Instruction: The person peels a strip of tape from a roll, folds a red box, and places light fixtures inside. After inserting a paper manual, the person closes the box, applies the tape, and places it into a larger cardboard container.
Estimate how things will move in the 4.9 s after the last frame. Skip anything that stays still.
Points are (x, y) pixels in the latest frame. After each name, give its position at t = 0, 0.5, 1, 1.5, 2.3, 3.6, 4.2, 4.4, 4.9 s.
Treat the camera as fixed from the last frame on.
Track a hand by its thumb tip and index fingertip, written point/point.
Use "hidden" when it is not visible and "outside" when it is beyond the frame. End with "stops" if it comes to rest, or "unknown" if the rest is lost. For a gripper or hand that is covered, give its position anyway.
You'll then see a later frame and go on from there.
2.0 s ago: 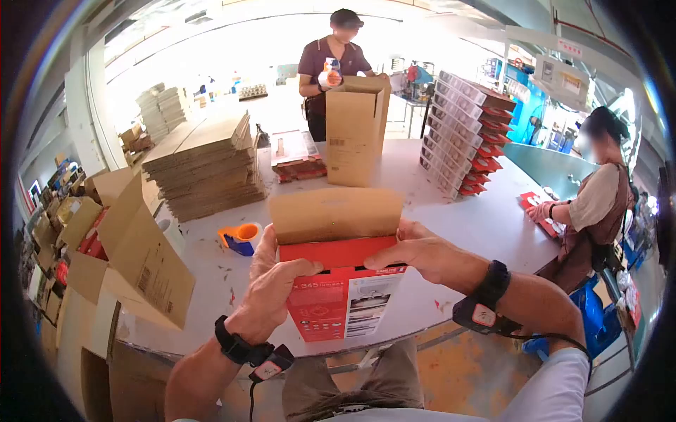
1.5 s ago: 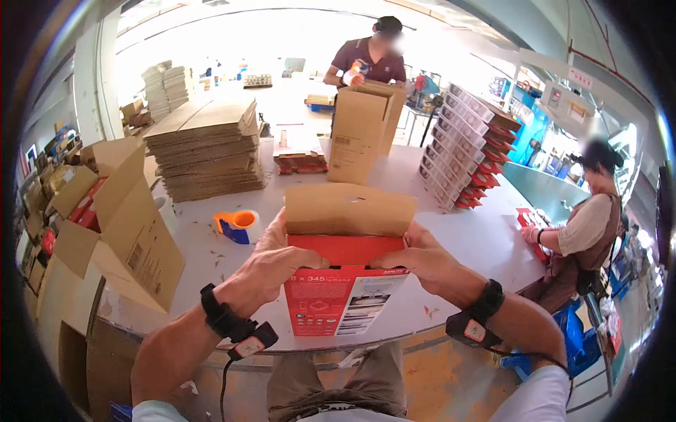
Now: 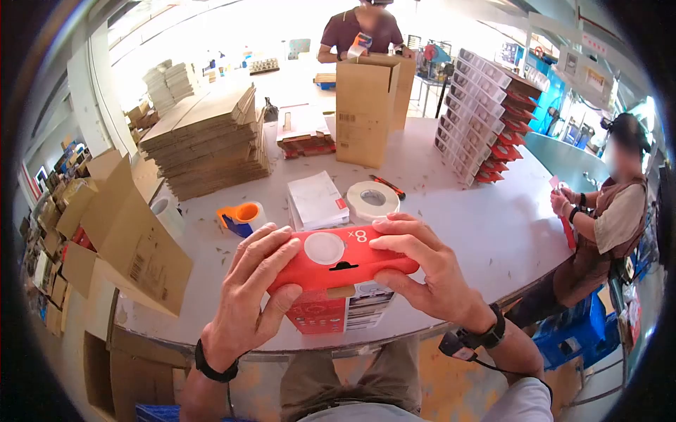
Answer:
red light fixture box: (340, 283) (334, 274) (333, 271) (339, 271) (318, 299) (320, 301) (332, 292) (330, 295) (341, 292)
left hand: (300, 289)/(296, 244) (295, 264)/(283, 235) (298, 298)/(292, 265) (301, 288)/(290, 248) (321, 292)/(323, 262) (325, 294)/(322, 261) (330, 289)/(326, 261) (331, 283)/(326, 258) (339, 281)/(329, 262)
right hand: (376, 280)/(377, 250) (384, 260)/(378, 237) (387, 285)/(379, 245) (393, 281)/(388, 247) (339, 289)/(352, 279) (352, 292)/(343, 283) (360, 297)/(347, 269) (352, 284)/(343, 273) (355, 291)/(343, 227)

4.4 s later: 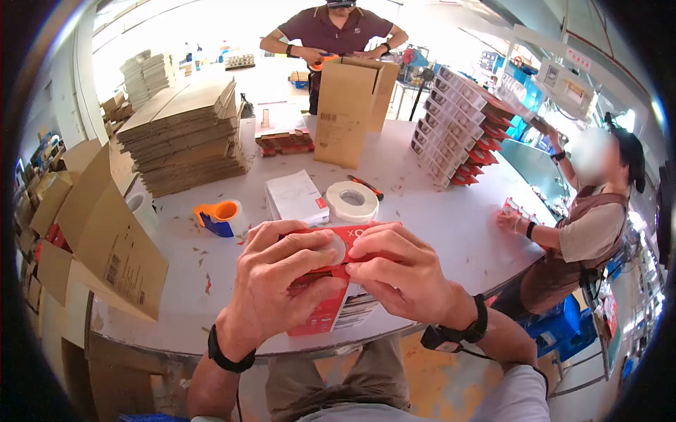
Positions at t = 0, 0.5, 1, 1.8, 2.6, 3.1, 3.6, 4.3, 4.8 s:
red light fixture box: (336, 295) (339, 290) (330, 292) (333, 287) (335, 286) (201, 256) (176, 282) (176, 285) (174, 292)
left hand: (336, 283)/(333, 258) (344, 281)/(336, 262) (335, 283)/(330, 256) (359, 280)/(344, 251) (351, 287)/(338, 230) (172, 242)/(176, 202) (146, 260)/(143, 232) (155, 266)/(150, 232) unknown
right hand: (356, 283)/(350, 272) (358, 290)/(347, 226) (360, 281)/(360, 271) (369, 292)/(355, 221) (367, 288)/(359, 219) (401, 249)/(398, 214) (374, 281)/(371, 265) (360, 262)/(359, 256) unknown

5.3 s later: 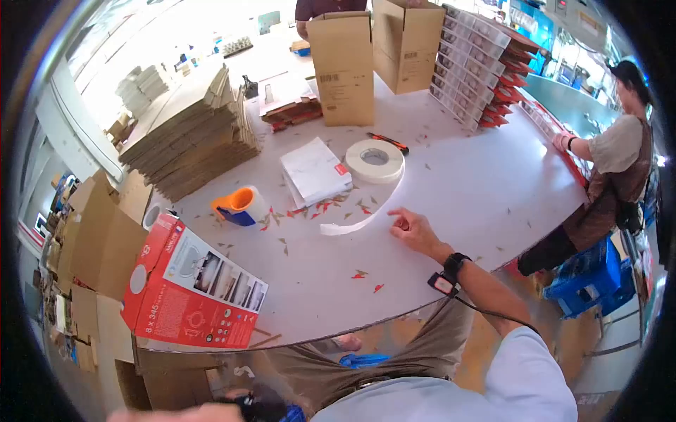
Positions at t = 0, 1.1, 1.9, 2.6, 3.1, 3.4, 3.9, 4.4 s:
white roll of sticker tape: (374, 160) (372, 167) (378, 178) (375, 181) (374, 181) (375, 181) (373, 185) (373, 187)
left hand: outside (370, 294)/(369, 283) (376, 331)/(373, 321) (389, 334)/(393, 329) (386, 334)/(390, 330) (384, 334)/(388, 331) stops
right hand: (391, 230)/(387, 212) (382, 256)/(388, 259) (395, 295)/(403, 303) (400, 298)/(406, 310) (401, 298)/(405, 308) (402, 298)/(407, 310) (396, 327)/(393, 319) (395, 332)/(397, 327)

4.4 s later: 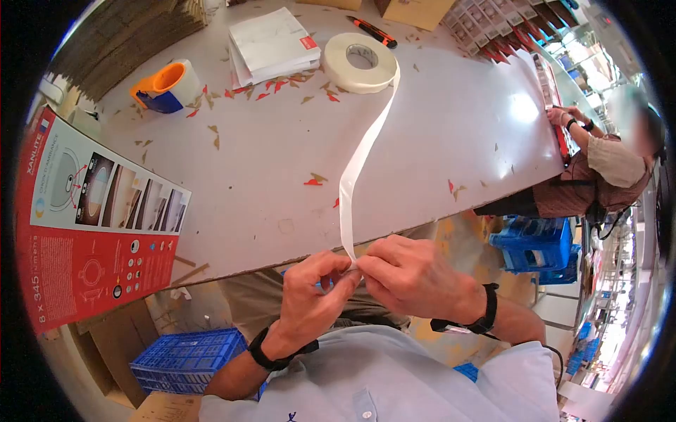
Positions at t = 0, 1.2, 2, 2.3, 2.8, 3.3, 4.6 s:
white roll of sticker tape: (359, 62) (370, 51) (371, 50) (367, 52) (364, 55) (366, 54) (380, 50)
small clear tape seal: hidden (364, 231) (343, 201) (337, 199) hidden hidden (361, 279)
left hand: (353, 275)/(352, 268) (328, 257)/(337, 255) (340, 245)/(333, 219) (335, 240)/(320, 211) (331, 247)/(316, 214) (333, 247)/(336, 251) (290, 285)/(294, 281)
right hand: (372, 276)/(376, 270) (383, 232)/(381, 236) (366, 211)/(364, 216) (364, 218)/(362, 222) (360, 231)/(358, 236) (351, 226)/(346, 228) (366, 275)/(357, 263)

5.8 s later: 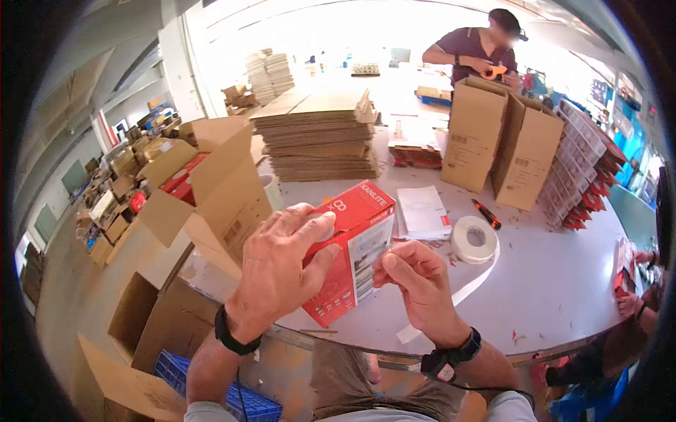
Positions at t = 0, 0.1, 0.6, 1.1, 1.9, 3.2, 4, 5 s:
red light fixture box: (343, 253) (361, 262) (359, 257) (363, 259) (364, 257) (300, 7) (205, 115) (220, 194)
small clear tape seal: (378, 256) (383, 249) (362, 245) (363, 243) hidden hidden hidden hidden
left hand: (330, 248)/(327, 220) (347, 252)/(345, 226) (351, 248)/(348, 213) (350, 256)/(355, 230) (355, 255)/(350, 237) (201, 211)/(198, 199) (187, 243)/(183, 222) (193, 234)/(190, 213)
right hand: (390, 259)/(384, 262) (396, 255)/(389, 258) (382, 240)/(373, 244) (379, 236)/(370, 242) (380, 268)/(391, 276) outside (205, 63)/(186, 56) (217, 187)/(209, 179)

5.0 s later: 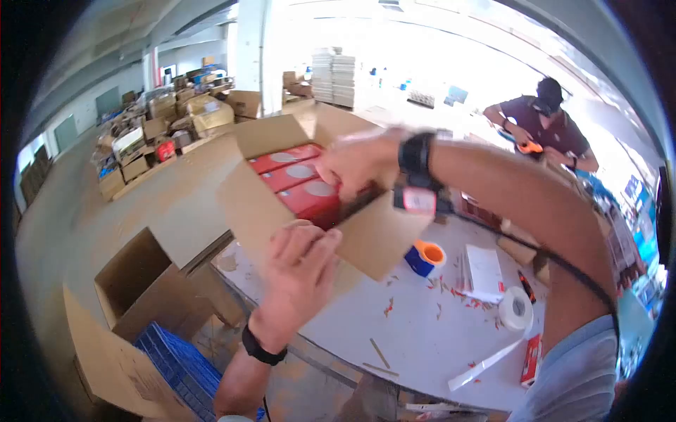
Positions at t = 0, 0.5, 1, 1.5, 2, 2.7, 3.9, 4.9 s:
red light fixture box: (531, 361) (531, 361) (531, 361) (540, 370) (538, 378) (542, 383) (479, 366) (484, 355)
white roll of sticker tape: (517, 308) (517, 308) (517, 308) (517, 308) (524, 308) (520, 290) stops
left hand: (320, 258)/(336, 234) (433, 355)/(440, 340) (501, 411)/(517, 396) (523, 397)/(540, 376) (522, 344)/(530, 319) (532, 338)/(537, 320) (439, 345)/(438, 331) (431, 365)/(431, 350)
right hand: (343, 199)/(330, 183) (570, 290)/(567, 281) (589, 385)/(589, 387) (580, 390)/(573, 392) (568, 399)/(569, 397) (568, 404)/(567, 403) (542, 388)/(542, 382) (508, 279)/(509, 277)

